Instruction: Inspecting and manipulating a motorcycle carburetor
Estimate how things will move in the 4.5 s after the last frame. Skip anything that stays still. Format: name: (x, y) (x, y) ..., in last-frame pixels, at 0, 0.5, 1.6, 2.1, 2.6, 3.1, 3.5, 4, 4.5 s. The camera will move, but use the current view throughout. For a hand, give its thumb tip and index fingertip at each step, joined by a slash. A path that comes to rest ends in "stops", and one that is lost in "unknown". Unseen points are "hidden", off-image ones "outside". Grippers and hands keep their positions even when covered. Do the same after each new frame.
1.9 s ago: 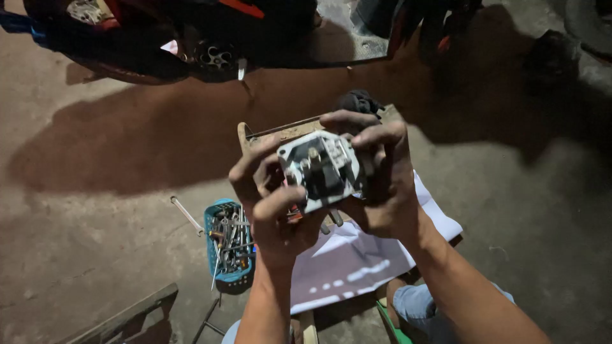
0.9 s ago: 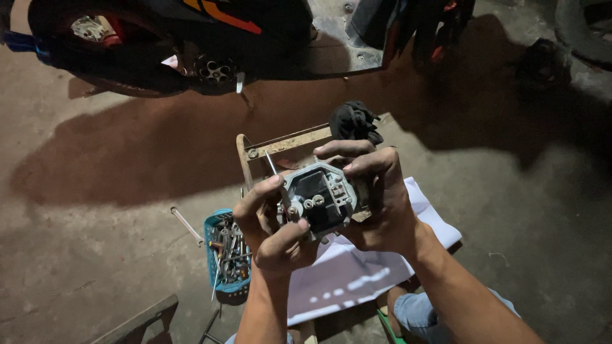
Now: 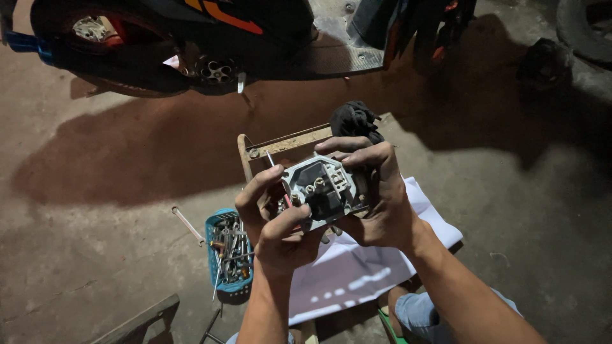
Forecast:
grey metal carburetor with black float: (320, 192) (321, 190) (319, 190) (311, 189) stops
left hand: (330, 210)/(306, 208) (330, 211)/(310, 204) (332, 212)/(306, 205) (322, 210)/(285, 189) (324, 209)/(283, 183) (323, 209)/(286, 187) (325, 210)/(281, 184) (324, 211)/(271, 192) (326, 212)/(272, 179)
right hand: (317, 215)/(348, 162) (316, 217)/(349, 162) (315, 220)/(346, 163) (313, 226)/(328, 164) stops

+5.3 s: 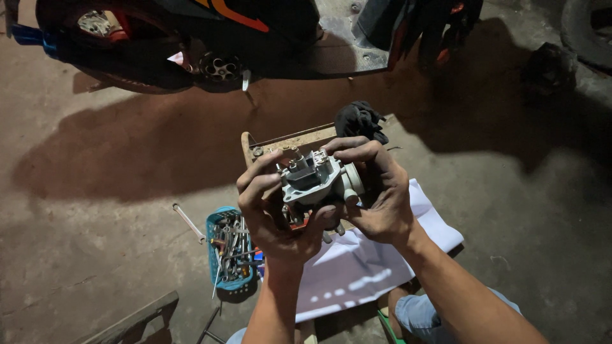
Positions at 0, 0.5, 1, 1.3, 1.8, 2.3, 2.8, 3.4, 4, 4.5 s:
grey metal carburetor with black float: (317, 184) (317, 182) (325, 176) (331, 182) (335, 198) (338, 199) (349, 212) (351, 199) (350, 201) (347, 204)
left hand: (337, 209)/(277, 179) (333, 208)/(280, 186) (340, 203)/(299, 170) (349, 210)/(325, 195) (346, 228)/(349, 230) (343, 218)/(348, 229) (352, 252)/(329, 223) (383, 239)/(328, 174) (385, 240)/(329, 181) (380, 247)/(334, 172)
right hand: (335, 202)/(339, 159) (328, 209)/(336, 158) (338, 200)/(336, 153) (353, 195)/(343, 145) (362, 200)/(339, 147) (361, 198)/(339, 149) (369, 210)/(339, 161) (367, 191)/(331, 160) (376, 196)/(347, 154) (362, 193)/(341, 159)

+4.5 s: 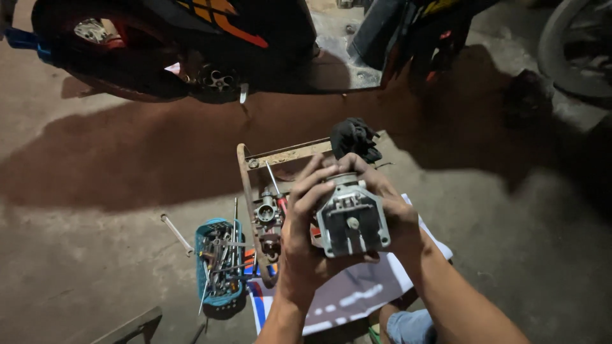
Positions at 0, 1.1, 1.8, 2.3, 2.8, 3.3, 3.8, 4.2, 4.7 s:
grey metal carburetor with black float: (351, 217) (329, 204) (330, 204) (330, 204) (330, 204) (331, 205) (330, 204) (327, 199) (327, 198)
left hand: (383, 260)/(339, 186) (359, 230)/(298, 167) (361, 232)/(289, 171) (361, 239)/(293, 170) (361, 237)/(293, 171) (359, 234)/(290, 174) (360, 244)/(297, 170) (359, 234)/(294, 166) (358, 225)/(294, 165)
right hand: (365, 206)/(344, 173) (350, 220)/(331, 168) (351, 223)/(328, 169) (352, 223)/(330, 169) (353, 223)/(329, 170) (353, 223)/(329, 171) (357, 222)/(331, 168) (350, 215)/(334, 175) (354, 201)/(340, 178)

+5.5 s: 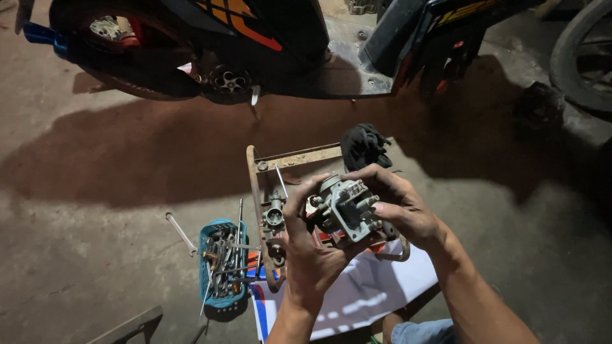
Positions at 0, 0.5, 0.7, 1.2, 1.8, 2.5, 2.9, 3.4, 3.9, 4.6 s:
grey metal carburetor with black float: (348, 206) (359, 210) (355, 207) (353, 192) (339, 184) (309, 183) (314, 183) (295, 184) (299, 183) (293, 185)
left hand: (381, 238)/(315, 181) (373, 231)/(338, 200) (357, 222)/(341, 201) (381, 249)/(319, 168) (335, 215)/(296, 164) (301, 199)/(265, 155) (305, 204)/(269, 161) (286, 200)/(245, 163) (297, 202)/(250, 164) (290, 207)/(246, 168)
right hand: (376, 213)/(347, 180) (386, 209)/(356, 185) (376, 221)/(348, 178) (365, 222)/(366, 157) (351, 218)/(357, 170) (320, 238)/(329, 175) (347, 231)/(338, 178) (321, 264)/(322, 210) (324, 262)/(326, 204) (320, 264)/(317, 212)

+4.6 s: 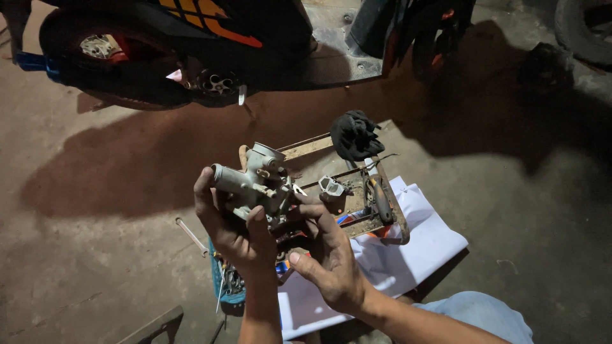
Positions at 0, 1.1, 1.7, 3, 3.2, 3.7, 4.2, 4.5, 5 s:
grey metal carburetor with black float: (260, 186) (263, 187) (265, 187) (270, 187) (273, 187) stops
left hand: (259, 209)/(210, 176) (258, 209)/(211, 178) (262, 206)/(217, 176) (244, 203)/(220, 170) (253, 202)/(221, 172) (263, 202)/(224, 172) (260, 205)/(222, 173) (262, 203)/(224, 173) (266, 204)/(227, 172)
right hand: (295, 261)/(289, 210) (298, 253)/(289, 216) (302, 240)/(300, 210) (292, 238)/(309, 175) (288, 238)/(306, 186) (294, 238)/(293, 196) (286, 247)/(290, 198) (285, 247)/(289, 215) (286, 247)/(288, 205)

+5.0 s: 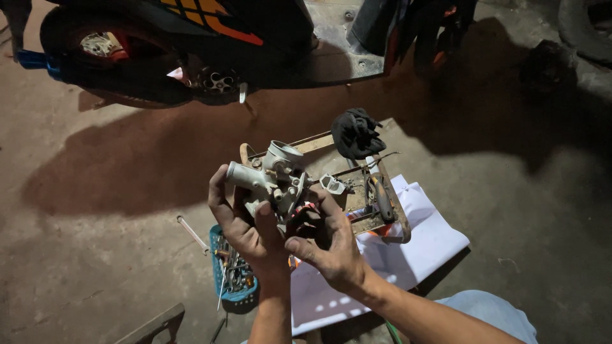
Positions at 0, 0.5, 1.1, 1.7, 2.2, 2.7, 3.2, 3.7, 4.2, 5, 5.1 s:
grey metal carburetor with black float: (276, 185) (277, 185) (275, 185) (276, 183) (303, 178) (311, 180) stops
left hand: (266, 203)/(227, 170) (266, 202)/(225, 170) (267, 202)/(224, 172) (256, 199)/(243, 165) (282, 192)/(292, 174) (289, 188)/(304, 162) (305, 207)/(288, 159) (312, 206)/(279, 159) (319, 201)/(289, 157) stops
right hand: (287, 246)/(289, 203) (288, 245)/(306, 191) (286, 250)/(287, 208) (286, 244)/(306, 184) (315, 199)/(320, 164) (318, 205)/(323, 161) (327, 201)/(327, 161) (326, 206)/(328, 167) (336, 200)/(331, 167) (335, 197)/(330, 166) (337, 194)/(326, 170)

